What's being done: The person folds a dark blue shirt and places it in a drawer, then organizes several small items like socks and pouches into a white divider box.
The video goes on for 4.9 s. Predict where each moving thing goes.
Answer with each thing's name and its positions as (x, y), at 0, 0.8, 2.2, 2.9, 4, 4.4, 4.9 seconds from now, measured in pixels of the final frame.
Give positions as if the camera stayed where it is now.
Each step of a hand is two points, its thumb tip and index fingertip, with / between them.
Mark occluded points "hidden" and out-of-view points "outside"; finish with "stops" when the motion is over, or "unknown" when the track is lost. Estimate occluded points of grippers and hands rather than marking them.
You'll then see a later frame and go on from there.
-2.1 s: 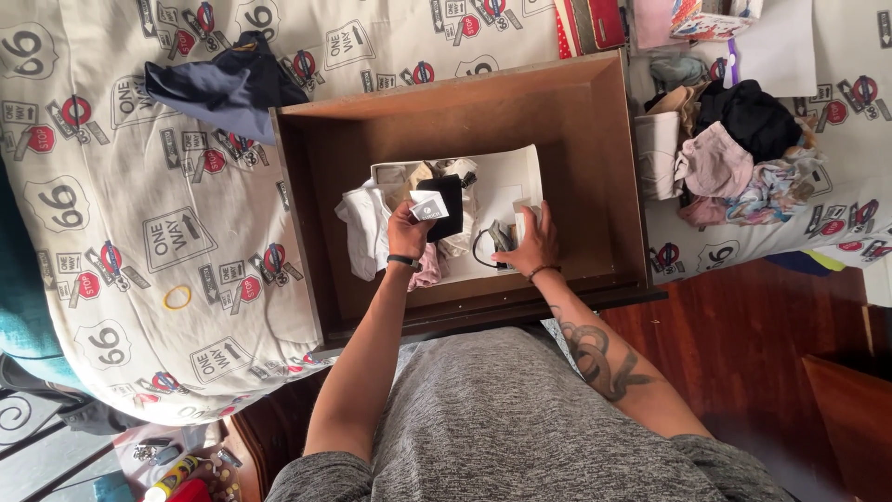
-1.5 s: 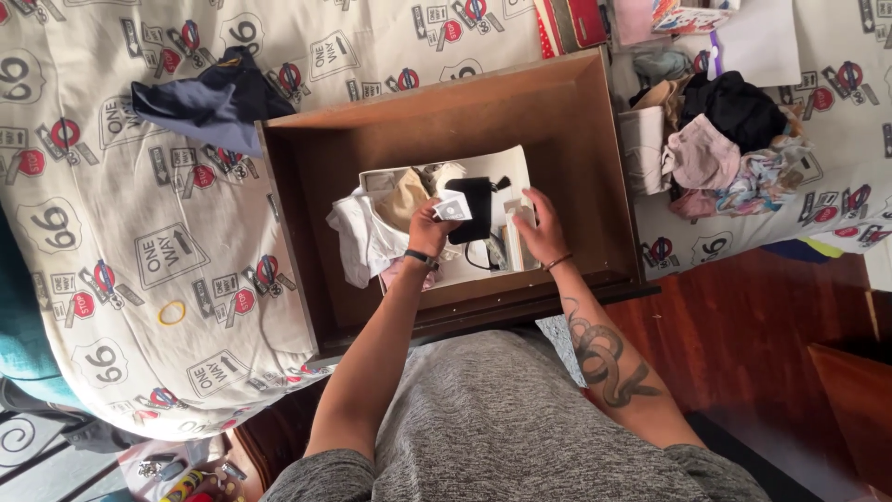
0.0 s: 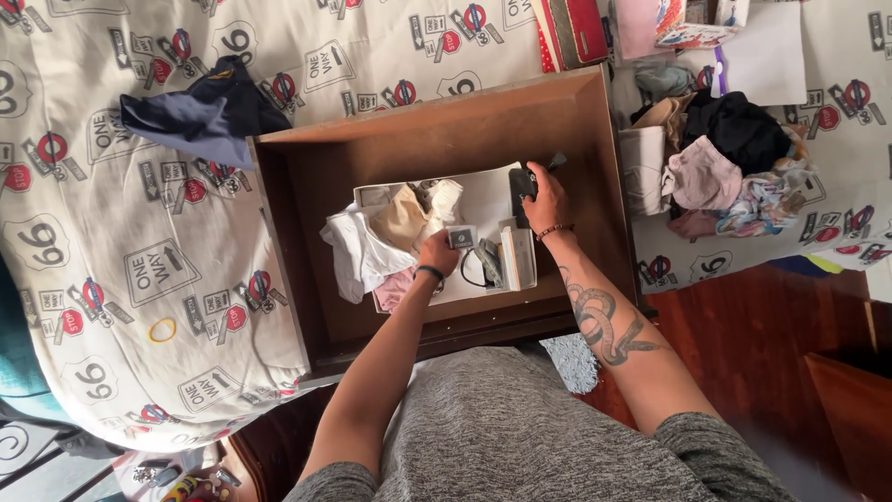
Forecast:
small square white packet: (460, 237) (487, 222) (510, 231) (502, 225) (489, 243) stops
beige printed drawstring pouch: (399, 216) (399, 216) (399, 216) (399, 216) (399, 216) (383, 225) (336, 247)
white folded garment: (360, 244) (360, 244) (360, 244) (360, 244) (363, 234) (362, 242) (302, 236)
left hand: (459, 250)/(458, 242) (480, 222)/(477, 218) (496, 223)/(501, 231) (491, 216)/(499, 215) (376, 253)/(349, 239) (349, 258)/(343, 247) (294, 270)/(277, 243)
right hand: (528, 197)/(529, 164) (527, 213)/(538, 198) (508, 267)/(523, 236) (503, 264)/(520, 230) (404, 281)/(402, 261) (399, 270)/(405, 246) (434, 247)/(447, 227)

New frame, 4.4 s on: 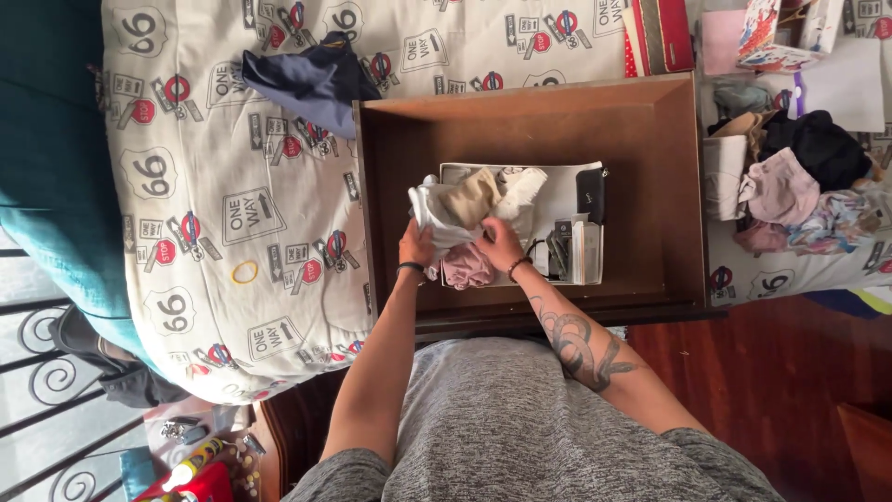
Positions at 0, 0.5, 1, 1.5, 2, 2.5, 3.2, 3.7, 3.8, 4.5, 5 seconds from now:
beige printed drawstring pouch: (470, 197) (441, 202) (457, 191) (460, 225) (461, 238) (453, 229) (456, 227) (502, 235) (506, 237) stops
white folded garment: (438, 216) (396, 196) (436, 196) (435, 197) (449, 202) (444, 204) (442, 216) (441, 224) stops
pale pink folded garment: hidden (389, 210) (400, 220) stops
left hand: (428, 227)/(421, 217) (391, 224)/(378, 197) (460, 220)/(449, 183) (466, 235)/(452, 199) (483, 257)/(457, 208) (464, 240)/(466, 223) (429, 208)/(442, 212) (475, 202)/(484, 203) (479, 200)/(488, 197) (483, 196)/(500, 195) (478, 194)/(496, 196)
right hand: (475, 244)/(481, 224) (511, 226)/(526, 208) (506, 235)/(523, 211) (500, 223)/(498, 204) (481, 237)/(478, 217) (476, 249)/(473, 217) (492, 251)/(480, 222) (525, 212)/(522, 196) (530, 213)/(525, 199) (535, 211)/(534, 204) (525, 220)/(527, 214)

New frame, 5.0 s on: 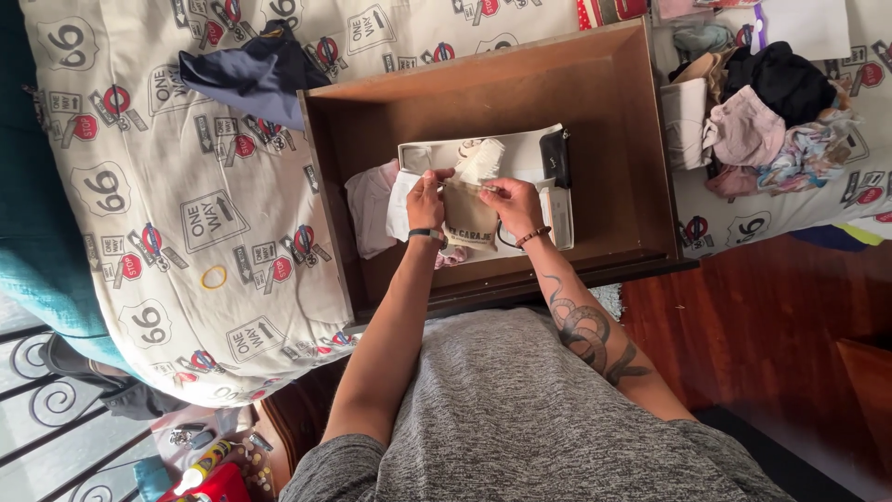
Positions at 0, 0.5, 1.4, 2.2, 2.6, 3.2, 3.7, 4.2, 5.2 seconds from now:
beige printed drawstring pouch: (470, 215) (488, 225) (575, 178) (563, 211) (565, 214) (553, 214) (538, 233) stops
white folded garment: (401, 205) (401, 205) (401, 205) (401, 205) (401, 205) (401, 205) (418, 207) (420, 205) (377, 168)
left hand: (427, 171)/(447, 171) (470, 179)/(469, 179) (520, 142)/(512, 158) (518, 237)/(513, 219) (521, 238)/(520, 211) (506, 241)/(510, 216) (408, 236)/(401, 212) (395, 200)/(398, 196) (374, 197)/(361, 176)
right hand: (481, 192)/(483, 186) (488, 208)/(467, 180) (534, 183)/(530, 181) (576, 210)/(566, 207) (571, 207)/(569, 203) (573, 204)/(573, 189) (442, 248)/(447, 222) (441, 247)/(441, 229) (473, 194)/(475, 179)

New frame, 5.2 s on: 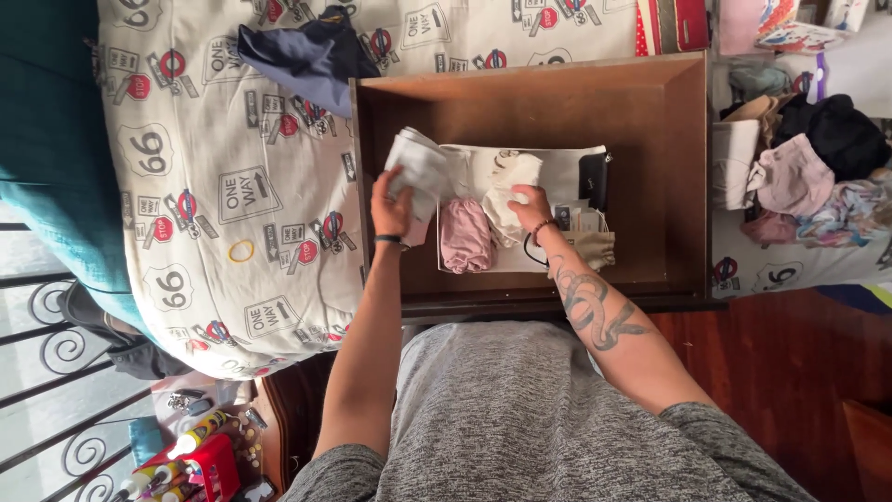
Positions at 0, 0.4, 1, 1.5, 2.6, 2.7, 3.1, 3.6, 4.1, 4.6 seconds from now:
white folded garment: (418, 165) (399, 163) stops
cream ruffled garment: (514, 177) (526, 177) (515, 214) (511, 218) (468, 209) (468, 208) (466, 234) (485, 225) (543, 248) (504, 215)
cream ribbed garment: (503, 216) (514, 215) (534, 258) (535, 257) (541, 237) (541, 238) (540, 238) (539, 225) (533, 208) (513, 265)
left hand: (411, 192)/(401, 170) (467, 207)/(458, 185) (503, 210)/(502, 207) (500, 204)/(500, 206) (489, 221)/(471, 191) (480, 222)/(471, 195) (464, 235)/(490, 235) (490, 225)/(493, 215) (538, 276)/(545, 256) (510, 217)/(513, 206)
right hand: (507, 203)/(511, 188) (535, 199)/(537, 199) (545, 231)/(528, 217) (554, 223)/(546, 220) (569, 211)/(555, 210) (572, 211)/(554, 212) (582, 219)/(565, 217) (555, 217)/(543, 212) (521, 236)/(520, 222) (510, 248)/(502, 228)

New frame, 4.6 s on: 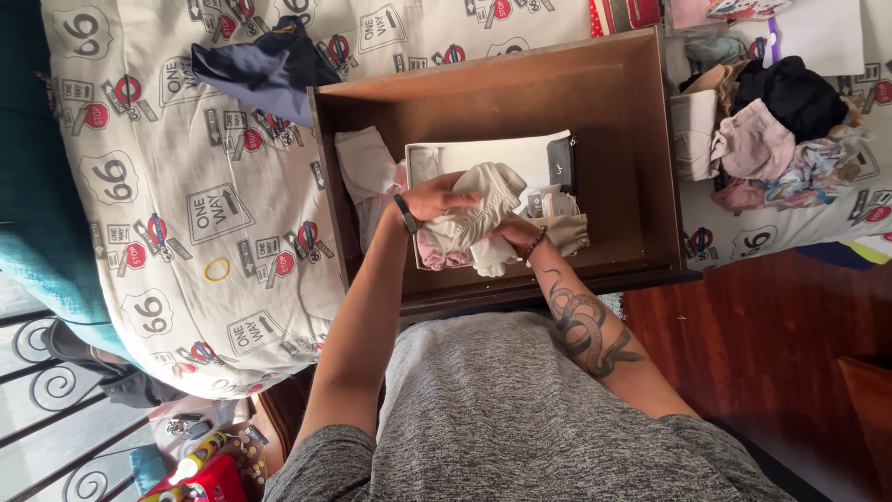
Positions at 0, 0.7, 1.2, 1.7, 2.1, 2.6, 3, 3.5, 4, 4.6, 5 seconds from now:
cream ruffled garment: (474, 204) (446, 203) (461, 194) (435, 187) (466, 203) (461, 191) (428, 179) (394, 206) (408, 214) (436, 202) (454, 179)
cream ribbed garment: (492, 254) (509, 206) (498, 223) (506, 221) (502, 237) (491, 243) (498, 224) (478, 218) (478, 222) (479, 221) (482, 229)
left hand: (479, 205)/(482, 194) (450, 208)/(460, 194) (460, 203)/(463, 186) (445, 192)/(453, 175) (467, 208)/(473, 190) (462, 194)/(463, 185) (438, 181)/(430, 175) (400, 203)/(391, 199) (415, 211)/(406, 205) (445, 215)/(431, 192) (453, 198)/(448, 171)
right hand: (486, 237)/(477, 218) (512, 221)/(491, 208) (494, 248)/(476, 232) (504, 247)/(486, 219) (499, 270)/(472, 243) (488, 256)/(473, 226) (503, 204)/(496, 205) (470, 216)/(487, 190) (489, 223)/(493, 204) (482, 233)/(490, 211) (481, 227)/(483, 205)

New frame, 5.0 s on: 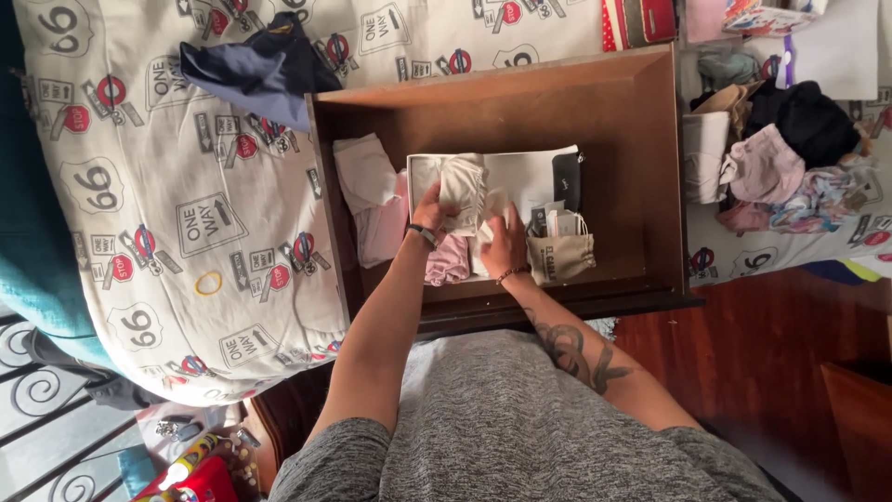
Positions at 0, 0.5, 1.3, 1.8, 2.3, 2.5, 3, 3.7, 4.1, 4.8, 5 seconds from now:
white folded garment: (364, 169) (364, 169) (364, 169) (364, 169) (364, 169) (364, 169) (371, 169) (369, 162) (508, 196) (515, 177) (518, 178)
left hand: (461, 212)/(456, 183) (457, 215)/(448, 190) (456, 211)/(454, 182) (456, 211)/(462, 180) (456, 202)/(464, 169) (455, 198)/(460, 168) (400, 199)/(382, 189) (378, 180)/(371, 166) (504, 226)/(493, 195) (508, 222)/(517, 198) (507, 219)/(514, 197)
right hand: (489, 244)/(493, 222) (488, 203)/(481, 186) (466, 192)/(466, 163) (473, 193)/(467, 159) (491, 216)/(484, 192) (491, 206)/(485, 183) (480, 229)/(469, 217) (483, 228)/(482, 218) (519, 205)/(537, 182) (543, 193)/(531, 169) (543, 195)/(540, 172)

